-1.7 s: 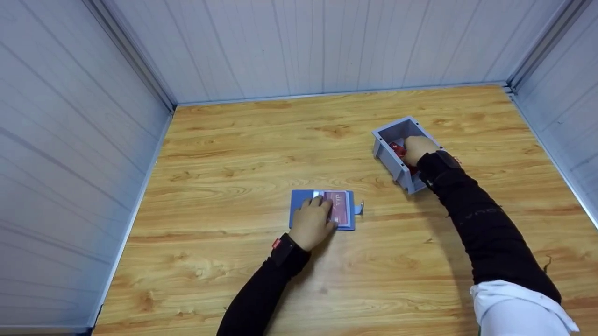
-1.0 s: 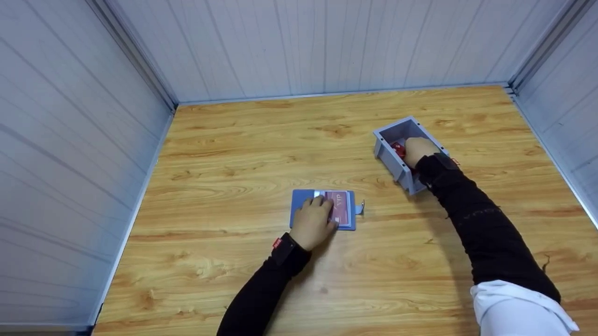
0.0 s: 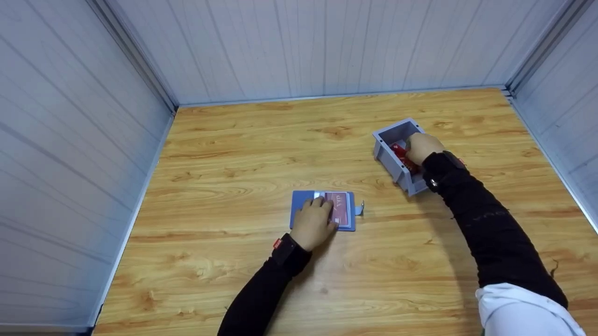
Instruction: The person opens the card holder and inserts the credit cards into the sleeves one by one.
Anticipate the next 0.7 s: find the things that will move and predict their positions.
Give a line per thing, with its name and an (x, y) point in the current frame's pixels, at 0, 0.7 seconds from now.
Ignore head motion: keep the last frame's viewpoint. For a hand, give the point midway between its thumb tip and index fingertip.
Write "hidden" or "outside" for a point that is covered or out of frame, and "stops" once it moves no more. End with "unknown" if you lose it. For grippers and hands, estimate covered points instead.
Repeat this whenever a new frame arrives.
red VIP card: (401, 153) (405, 136)
right hand: (408, 152) (411, 135)

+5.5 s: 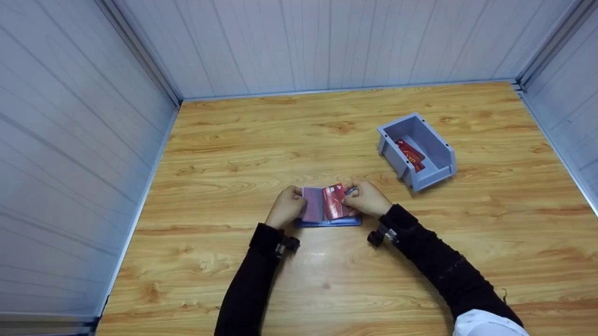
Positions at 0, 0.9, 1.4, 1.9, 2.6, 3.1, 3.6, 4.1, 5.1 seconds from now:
red VIP card: (336, 201) (332, 203) (328, 203) (321, 204) stops
left hand: (301, 198) (302, 197) (303, 198) (305, 197) (306, 198) (304, 198) (303, 200) (304, 203) (319, 203)
right hand: (340, 197) (336, 198) (333, 197) (329, 198) (328, 199) (335, 199) (339, 201) (340, 201) (369, 162)

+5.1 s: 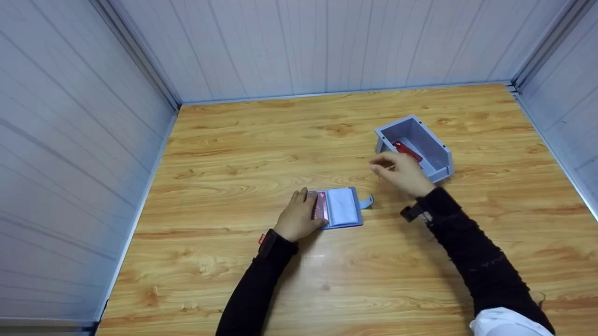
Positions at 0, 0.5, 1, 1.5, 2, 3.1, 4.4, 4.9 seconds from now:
red VIP card: (407, 152) (407, 152) (405, 152) (402, 151) (403, 151) (404, 150) (365, 153) (342, 175)
right hand: (367, 164) (402, 144) (404, 153) (408, 157) (410, 157) (411, 151) (372, 155) (349, 177)

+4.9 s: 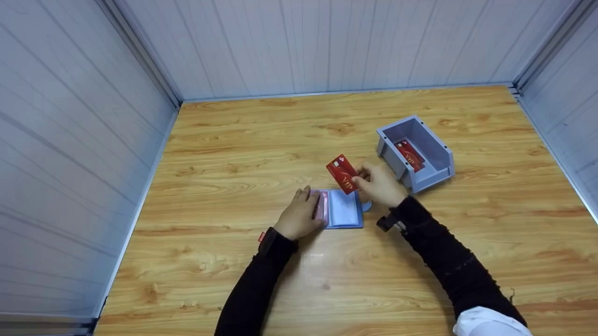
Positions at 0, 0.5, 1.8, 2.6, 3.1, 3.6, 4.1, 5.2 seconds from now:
red VIP card: (344, 175) (335, 185) (333, 189) (329, 188) (322, 196) (321, 203) (324, 205) (328, 208)
left hand: (319, 205) (319, 205) (323, 190) (318, 188) (312, 193) (309, 198) (311, 200) (316, 200)
right hand: (350, 176) (341, 188) (340, 194) (341, 194) (350, 199) (354, 203) stops

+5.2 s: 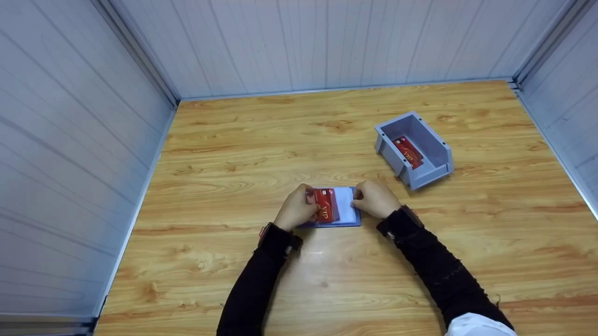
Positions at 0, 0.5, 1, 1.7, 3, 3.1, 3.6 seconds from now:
red VIP card: (326, 205) (332, 205) (337, 204) stops
left hand: (314, 198) (319, 201) (323, 201) (326, 203) stops
right hand: (351, 202) (351, 202) (351, 202) (352, 202) (359, 176) (366, 165) (406, 126)

